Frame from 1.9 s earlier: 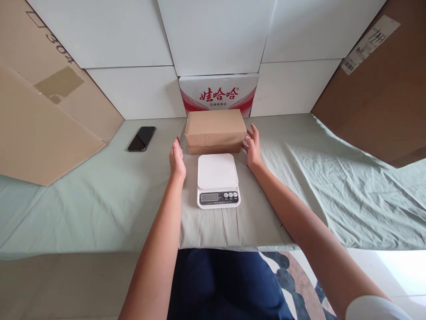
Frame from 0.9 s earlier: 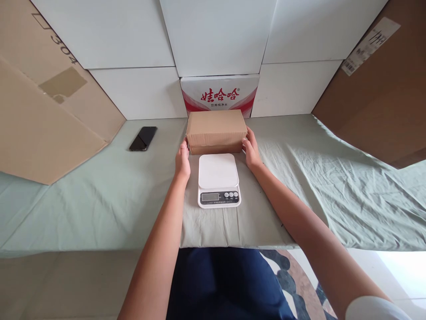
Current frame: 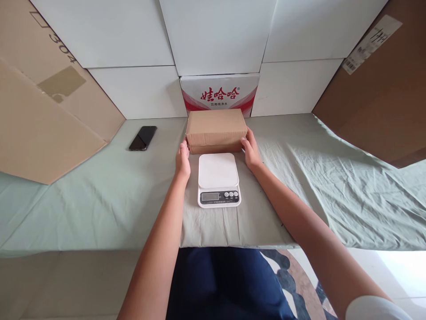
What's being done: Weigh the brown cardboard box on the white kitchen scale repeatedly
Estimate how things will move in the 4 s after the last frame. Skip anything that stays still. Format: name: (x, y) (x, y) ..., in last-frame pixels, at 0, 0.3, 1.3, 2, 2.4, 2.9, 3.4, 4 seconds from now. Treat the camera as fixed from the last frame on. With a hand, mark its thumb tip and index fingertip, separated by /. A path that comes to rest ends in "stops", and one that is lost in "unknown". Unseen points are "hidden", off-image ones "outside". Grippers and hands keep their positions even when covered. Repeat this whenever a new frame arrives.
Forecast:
small brown cardboard box: (216, 130) (217, 130) (223, 153) stops
left hand: (181, 141)/(189, 135) (183, 141)/(190, 135) (180, 187)/(186, 165) (178, 188)/(185, 167) (178, 187)/(183, 164) (167, 180)/(170, 160) stops
right hand: (242, 137)/(241, 125) (238, 139)/(241, 122) (252, 181)/(265, 152) (252, 181)/(263, 152) (253, 180)/(262, 152) (276, 157)/(278, 145) (275, 154)/(274, 145) (274, 153)/(270, 146)

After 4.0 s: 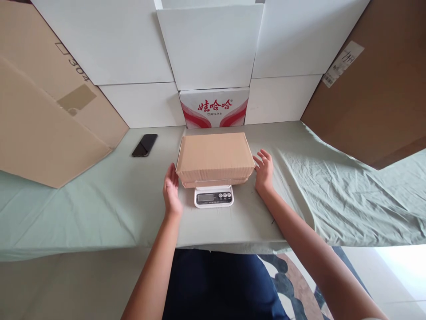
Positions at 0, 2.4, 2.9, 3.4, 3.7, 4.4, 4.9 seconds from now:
small brown cardboard box: (215, 159) (215, 159) (211, 138) (209, 131) (212, 141) (214, 159) (213, 159)

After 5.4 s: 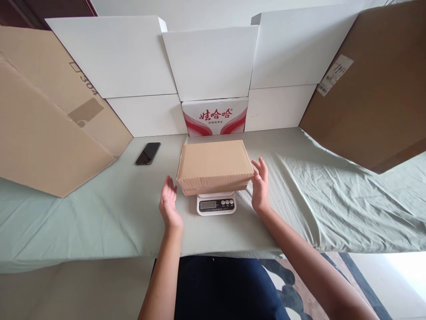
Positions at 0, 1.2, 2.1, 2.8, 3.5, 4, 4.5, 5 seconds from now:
small brown cardboard box: (215, 166) (216, 165) (213, 146) (214, 146) (217, 160) (214, 166) stops
left hand: (163, 194)/(167, 177) (178, 190)/(177, 176) (187, 160)/(185, 150) (190, 158)/(193, 153) (182, 191)/(183, 172) (184, 194)/(183, 177) stops
right hand: (256, 174)/(259, 159) (249, 180)/(252, 157) (240, 147)/(248, 136) (235, 151)/(238, 138) (245, 182)/(255, 155) (243, 188)/(249, 163) (245, 184)/(249, 161) (246, 182)/(251, 159)

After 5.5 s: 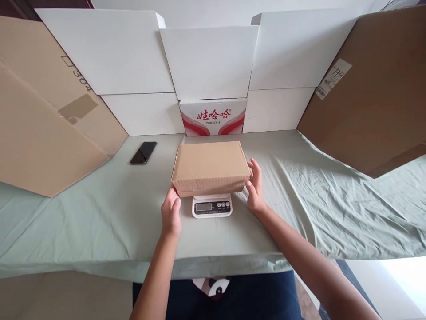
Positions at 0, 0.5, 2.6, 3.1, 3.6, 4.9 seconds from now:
small brown cardboard box: (211, 168) (211, 168) (212, 147) (211, 147) (211, 146) (211, 168)
right hand: (246, 181)/(250, 160) (248, 180)/(250, 161) (232, 152)/(237, 139) (233, 155)/(234, 142) (231, 156)/(235, 139) (239, 188)/(245, 165)

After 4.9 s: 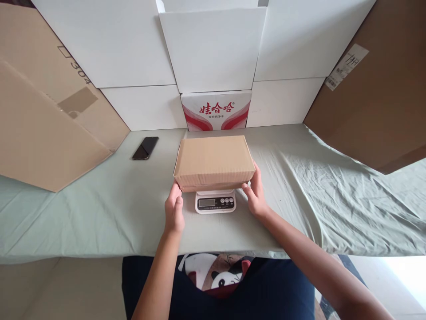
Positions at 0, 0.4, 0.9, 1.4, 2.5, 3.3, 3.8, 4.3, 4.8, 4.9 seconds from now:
small brown cardboard box: (214, 163) (214, 163) (217, 153) (216, 138) (213, 141) (213, 154) (213, 163) stops
left hand: (180, 194)/(181, 175) (176, 194)/(177, 175) (182, 182)/(184, 163) (189, 152)/(192, 146) (183, 151)/(190, 146) (171, 191)/(181, 169) (171, 199)/(180, 176) (173, 197)/(181, 175) (162, 198)/(168, 172) (161, 197)/(168, 172)
right hand: (244, 184)/(250, 159) (251, 178)/(256, 157) (248, 169)/(259, 144) (236, 146)/(242, 131) unknown

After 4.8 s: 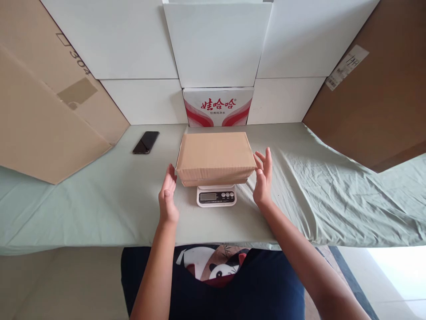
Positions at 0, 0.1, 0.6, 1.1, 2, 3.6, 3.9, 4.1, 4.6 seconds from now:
small brown cardboard box: (216, 158) (216, 158) (216, 158) (216, 158) (216, 158) (217, 136) (216, 136) (217, 136) (213, 129)
left hand: (166, 190)/(171, 166) (165, 189)/(170, 166) (166, 188)/(173, 166) (167, 188)/(173, 166) (170, 187)/(178, 167) (180, 142)/(187, 139) (177, 143)/(185, 140) (184, 143)/(193, 140) (178, 145)/(187, 138)
right hand: (258, 169)/(268, 149) (259, 169)/(267, 149) (255, 168)/(259, 149) (256, 168)/(260, 148) (256, 167)/(257, 148) (240, 141)/(247, 127) (242, 142)/(245, 129) (238, 142)/(240, 130) (234, 147)/(243, 127)

